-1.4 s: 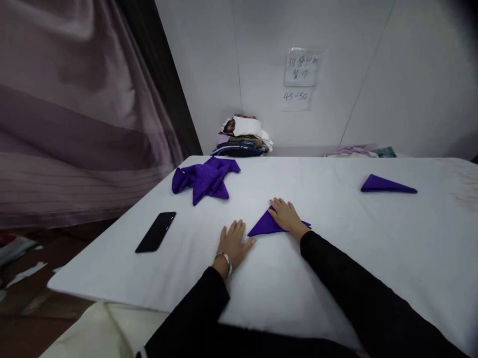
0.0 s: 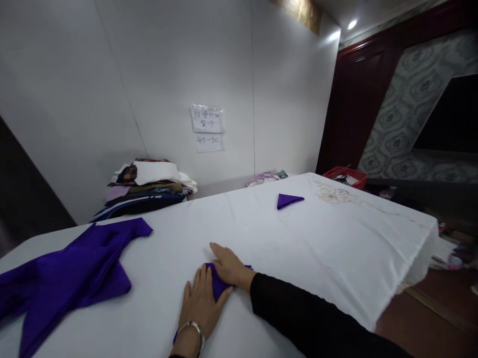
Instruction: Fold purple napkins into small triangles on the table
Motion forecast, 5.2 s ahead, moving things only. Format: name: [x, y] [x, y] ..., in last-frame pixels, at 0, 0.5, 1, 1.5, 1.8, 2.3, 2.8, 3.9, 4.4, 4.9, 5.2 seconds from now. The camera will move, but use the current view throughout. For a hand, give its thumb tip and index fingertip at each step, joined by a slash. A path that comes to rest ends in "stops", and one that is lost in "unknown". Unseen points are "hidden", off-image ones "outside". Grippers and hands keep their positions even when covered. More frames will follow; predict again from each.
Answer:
right hand: [215, 262]/[210, 245] [228, 266]/[228, 250] [247, 255]/[244, 245] [233, 277]/[229, 259] [238, 270]/[236, 254] [222, 279]/[221, 260] stops

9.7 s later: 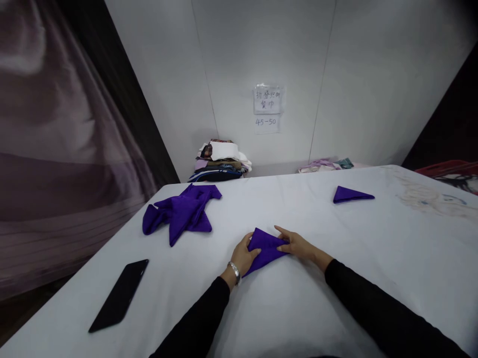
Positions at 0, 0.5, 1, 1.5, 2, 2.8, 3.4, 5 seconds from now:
purple cloth napkin: [265, 249] [268, 225] [281, 264] [281, 261] [283, 263] [270, 273] [277, 268] [277, 268]
left hand: [260, 250]/[256, 233] [254, 233]/[260, 222] [276, 287]/[280, 276] [279, 267]/[272, 246] [280, 272]/[278, 253] [251, 272]/[251, 263] [246, 269]/[246, 273] [253, 257]/[253, 246]
right hand: [278, 248]/[274, 226] [283, 222]/[278, 222] [302, 242]/[293, 241] [292, 234]/[286, 228] [296, 239]/[291, 238] [274, 267]/[270, 247] unknown

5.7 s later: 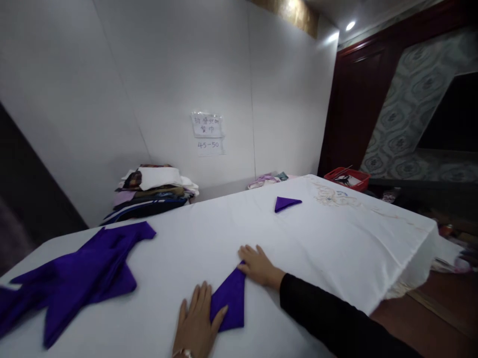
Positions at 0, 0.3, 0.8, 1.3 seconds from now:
purple cloth napkin: [230, 300] [230, 300] [228, 307] [222, 329]
left hand: [222, 307]/[210, 285] [225, 305]/[213, 286] [219, 298]/[218, 294] [219, 312]/[210, 318]
right hand: [240, 266]/[238, 251] [251, 270]/[248, 257] [250, 293]/[248, 279] [241, 307]/[236, 285]

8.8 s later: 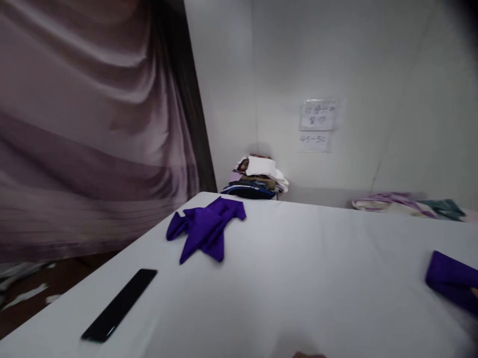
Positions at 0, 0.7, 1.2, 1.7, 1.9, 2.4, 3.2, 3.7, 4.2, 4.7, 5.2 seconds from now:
purple cloth napkin: [203, 227] [203, 227] [272, 325] [327, 331] [312, 316] [289, 333] outside [276, 353] outside outside [260, 330]

